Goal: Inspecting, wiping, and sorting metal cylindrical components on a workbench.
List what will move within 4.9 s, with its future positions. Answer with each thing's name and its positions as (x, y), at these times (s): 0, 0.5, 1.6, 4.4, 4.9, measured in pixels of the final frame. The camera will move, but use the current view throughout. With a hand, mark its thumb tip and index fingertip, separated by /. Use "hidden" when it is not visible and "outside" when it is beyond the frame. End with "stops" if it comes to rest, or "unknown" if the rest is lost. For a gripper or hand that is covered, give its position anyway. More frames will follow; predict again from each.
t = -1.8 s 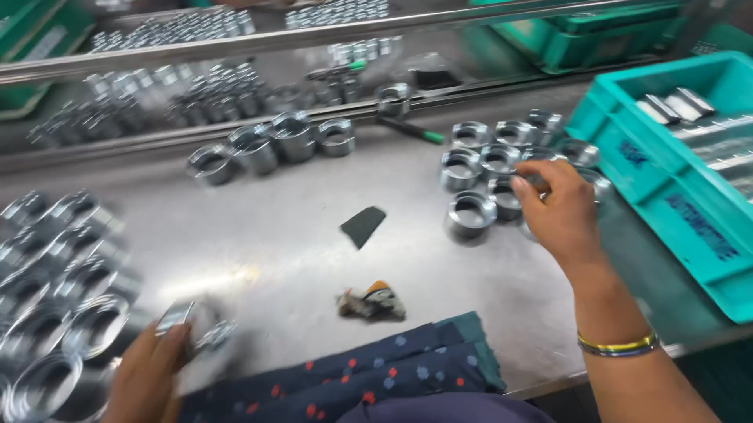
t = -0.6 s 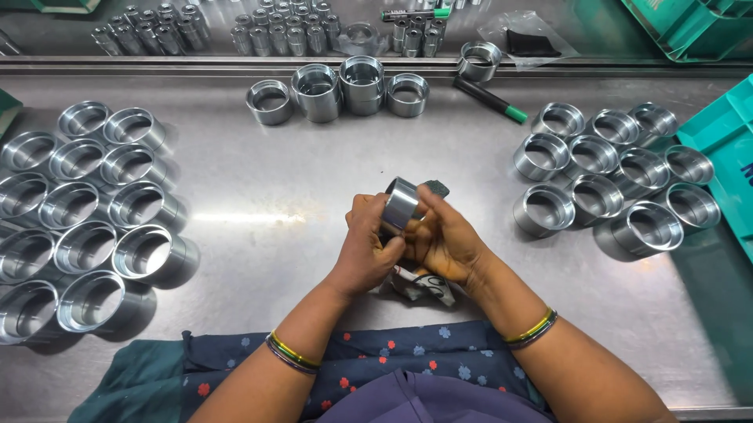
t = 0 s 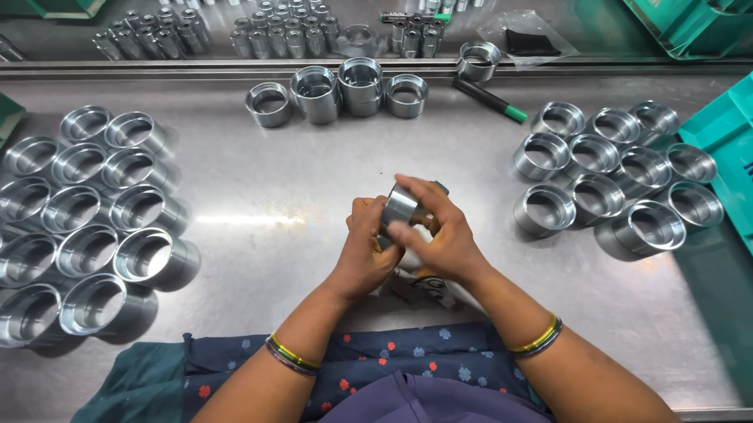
shiny steel ring: (400, 208) (399, 216) (628, 140) stops
left hand: (400, 240)/(397, 201) (400, 249)/(406, 214) unknown
right hand: (395, 230)/(401, 185) (423, 195)/(395, 198) (530, 177)/(529, 157) unknown

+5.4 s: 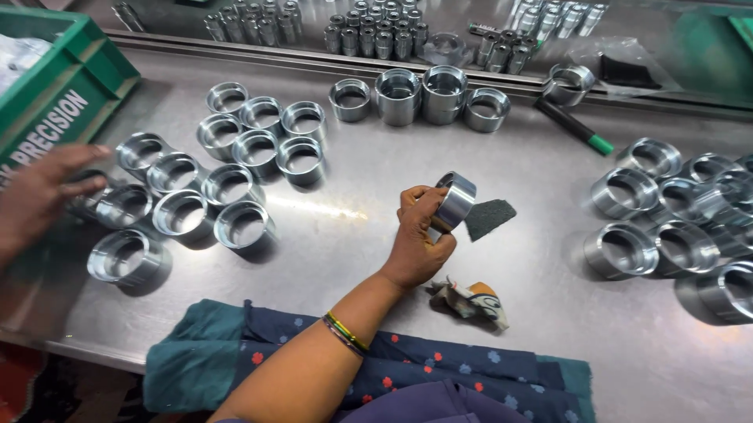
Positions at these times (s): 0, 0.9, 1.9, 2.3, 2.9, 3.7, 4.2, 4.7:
shiny steel ring: (453, 201) (458, 216) (483, 246) (482, 246) (416, 202) (348, 81) (349, 87) (349, 87)
shiny steel ring: (304, 122) (304, 122) (304, 122) (304, 122) (304, 122) (295, 121) (289, 120) (340, 194)
shiny steel ring: (301, 160) (301, 160) (301, 160) (301, 160) (301, 160) (285, 163) (275, 165) (282, 210)
patterned wiping rag: (467, 303) (511, 295) (509, 332) (511, 334) (497, 332) (478, 309) (478, 306) (482, 326)
left hand: (445, 239)/(450, 195) (474, 241)/(463, 236) (502, 283)/(500, 239) (499, 285)/(494, 236) (446, 219)/(440, 197) (347, 107)/(356, 94) (311, 132)/(297, 120) (354, 208)/(347, 198)
right hand: (691, 197)/(672, 165) (499, 282)/(508, 283) (472, 273)/(485, 224) (470, 273)/(485, 228) (471, 265)/(478, 232) (457, 275)/(458, 260) (456, 270)/(453, 257) (447, 279)/(440, 263)

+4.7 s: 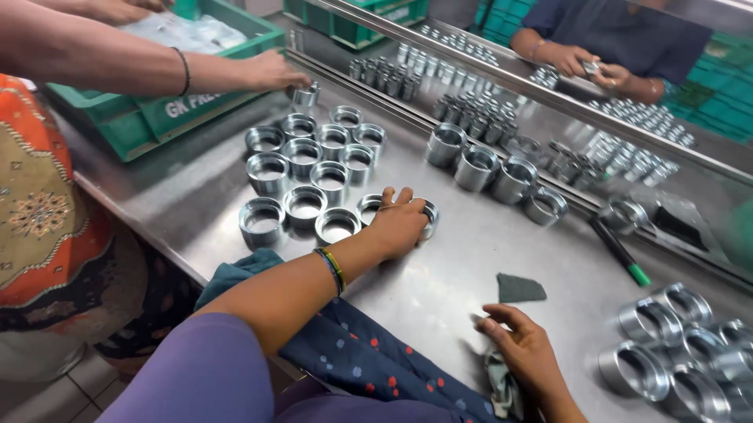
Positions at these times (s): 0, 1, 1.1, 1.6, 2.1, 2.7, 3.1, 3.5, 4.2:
shiny steel ring: (420, 219) (513, 269) (507, 261) (524, 288) (527, 300) (528, 274) (544, 290) (538, 291) (502, 264)
shiny steel ring: (375, 210) (389, 228) stops
patterned wiping rag: (504, 382) (491, 377) (470, 364) (536, 320) (543, 325) (473, 370) (473, 370) (473, 370) (458, 370)
left hand: (425, 236)/(421, 226) (497, 303)/(516, 270) (496, 294)/(506, 260) (514, 320)/(526, 281) (509, 325)/(529, 295) (512, 313)/(530, 292) (510, 329)/(537, 305) (508, 329)/(535, 296) (499, 290)/(503, 264)
right hand: (487, 325)/(483, 311) (502, 335)/(505, 323) (476, 388)/(490, 355) (520, 257)/(513, 244) (519, 249)/(496, 263) (557, 299)/(514, 294) (562, 292)/(518, 285) (555, 293)/(515, 285) (484, 387)/(479, 361)

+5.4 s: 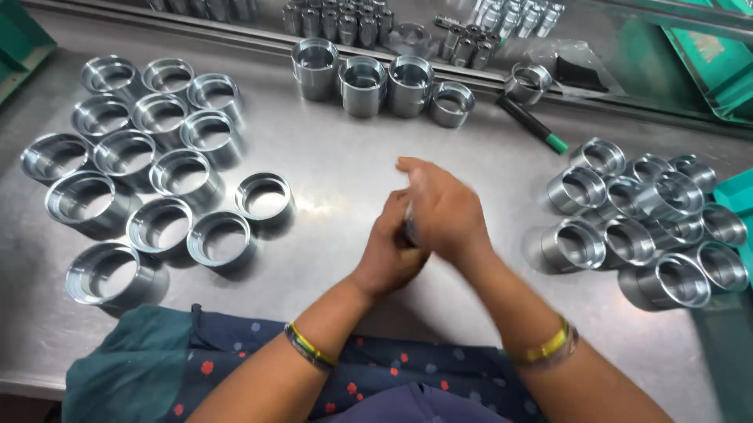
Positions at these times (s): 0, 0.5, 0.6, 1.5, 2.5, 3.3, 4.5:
shiny steel ring: (412, 223) (424, 201) (428, 203) (433, 218) (453, 229) (446, 222) (409, 222)
left hand: (432, 233)/(435, 199) (430, 234)/(441, 209) (436, 238)/(445, 210) (438, 250)/(448, 224) (447, 258)/(456, 223) (447, 244)/(447, 213) (378, 194)/(387, 211)
right hand: (410, 172)/(400, 166) (474, 192)/(439, 201) (476, 184)/(421, 207) (457, 220)/(432, 218) (472, 199)/(441, 204) (468, 202)/(443, 212) (430, 237)/(422, 202)

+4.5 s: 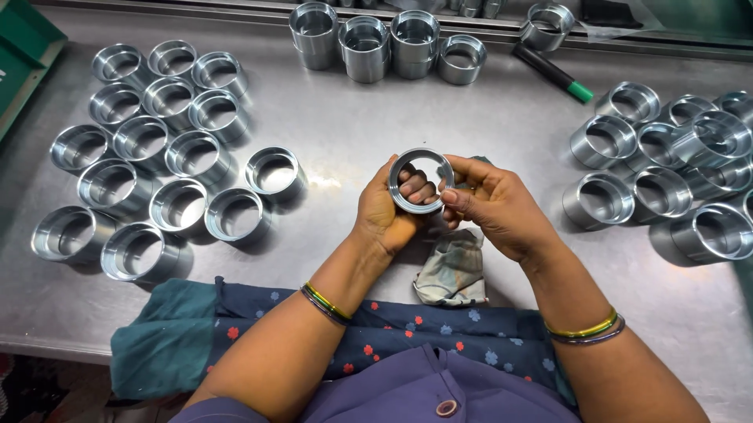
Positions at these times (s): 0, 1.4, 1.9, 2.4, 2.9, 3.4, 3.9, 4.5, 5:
shiny steel ring: (421, 181) outside outside stops
shiny steel ring: (275, 175) (313, 158) (430, 164) (467, 172) (463, 171) (472, 174) (476, 170) (460, 178) (417, 155)
dark green abrasive pad: (480, 163) (480, 163) (480, 163) (480, 163) (480, 163) (480, 163) (480, 163) (480, 163) (462, 181)
left hand: (392, 155)/(401, 173) (366, 173)/(319, 156) (440, 199)/(434, 166) (446, 218)/(460, 172) (448, 217)/(459, 174) (450, 221)/(467, 176) (452, 222)/(465, 177) (456, 218)/(466, 174) (433, 188)/(437, 160)
right hand: (445, 197)/(437, 161) outside (489, 166)/(443, 179) (495, 159)/(450, 175) (457, 188)/(462, 146) (488, 158)/(451, 162) (468, 181)/(461, 153) (488, 165)/(461, 170) (467, 205)/(464, 170)

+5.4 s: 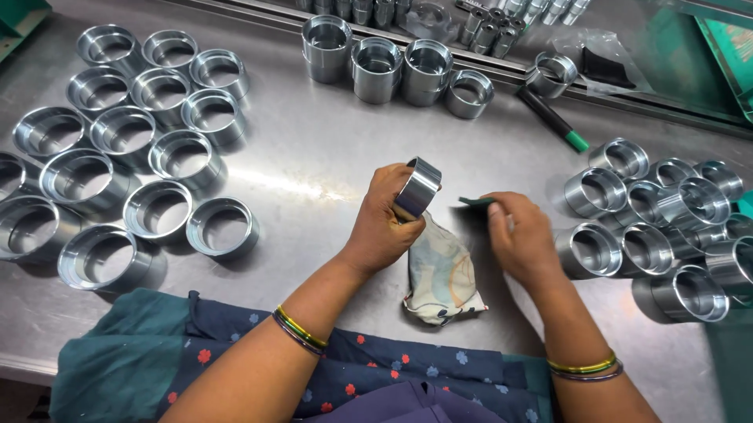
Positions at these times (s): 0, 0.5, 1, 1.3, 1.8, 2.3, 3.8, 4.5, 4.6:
shiny steel ring: (418, 188) (446, 221) (448, 228) (435, 203) (400, 199) (412, 186) (414, 214) (408, 218) (423, 216)
patterned wiping rag: (442, 276) (442, 276) (442, 276) (442, 276) (418, 160) (424, 163) (468, 326) stops
dark green abrasive pad: (476, 203) (483, 228) (481, 246) (500, 248) (541, 252) (541, 252) hidden hidden hidden
left hand: (419, 218)/(429, 186) (441, 248)/(457, 215) (436, 259)/(460, 221) (429, 235)/(441, 197) (417, 213)/(419, 197) (413, 212)/(408, 179) (417, 229)/(422, 199) (415, 225)/(423, 206) (417, 227)/(426, 209)
right hand: (494, 206)/(489, 198) (443, 238)/(459, 183) (462, 205)/(444, 212) (471, 245)/(487, 215) (416, 194)/(411, 173) (423, 147)/(417, 162) (383, 177)/(375, 156) (394, 167)/(378, 127) (400, 162)/(383, 121)

